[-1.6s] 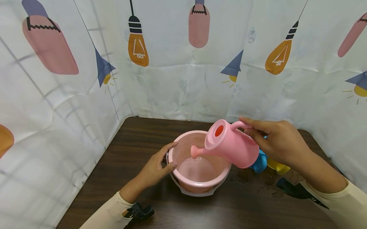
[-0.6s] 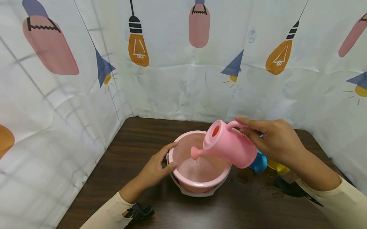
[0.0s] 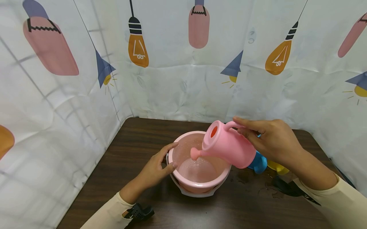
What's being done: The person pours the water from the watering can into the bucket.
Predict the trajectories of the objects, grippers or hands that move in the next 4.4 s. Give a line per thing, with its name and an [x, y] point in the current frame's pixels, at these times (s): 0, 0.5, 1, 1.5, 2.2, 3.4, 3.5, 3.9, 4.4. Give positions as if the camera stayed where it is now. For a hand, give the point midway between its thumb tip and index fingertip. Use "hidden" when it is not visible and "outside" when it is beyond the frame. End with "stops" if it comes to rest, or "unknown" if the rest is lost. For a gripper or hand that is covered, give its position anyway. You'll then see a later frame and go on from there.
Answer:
pink watering can: [229, 145] [228, 145] [226, 146] [224, 147] [221, 149] [218, 150] [218, 150] [224, 148] [233, 147]
right hand: [234, 129] [230, 129] [226, 128] [221, 131] [213, 131] [207, 133] [209, 133] [222, 132] [240, 135]

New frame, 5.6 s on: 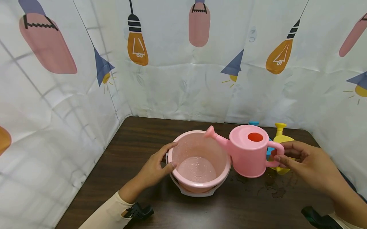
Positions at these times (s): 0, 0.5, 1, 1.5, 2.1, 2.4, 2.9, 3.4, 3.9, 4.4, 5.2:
pink watering can: [249, 151] [247, 146] [239, 144] [235, 145] stops
blue watering can: [270, 150] [270, 150] [270, 150] [270, 150] [270, 150] [270, 150] [270, 150] [270, 150] [270, 150] [257, 150] [258, 149]
right hand: [272, 155] [263, 156] [246, 156] [237, 160] [234, 162] [234, 162] [243, 160] [262, 160] [260, 167] [258, 168] [262, 167]

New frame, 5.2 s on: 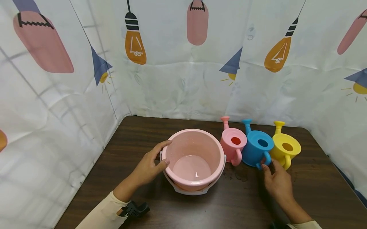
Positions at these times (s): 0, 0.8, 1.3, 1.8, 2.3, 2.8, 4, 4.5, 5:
blue watering can: [257, 148] [265, 138] [272, 133] [273, 132] [268, 134] [258, 138] [244, 147] [240, 148] [238, 146]
right hand: [261, 165] [275, 154] [287, 149] [292, 148] [291, 146] [284, 148] [271, 147] [265, 147] [260, 141]

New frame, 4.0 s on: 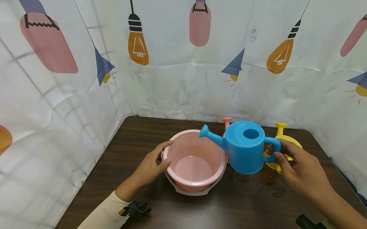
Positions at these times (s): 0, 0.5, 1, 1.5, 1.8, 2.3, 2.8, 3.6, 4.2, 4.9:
blue watering can: [245, 148] [242, 149] [239, 147] [238, 145] [237, 145] [236, 145] stops
right hand: [273, 149] [266, 148] [262, 142] [260, 138] [257, 137] [254, 135] [250, 134] stops

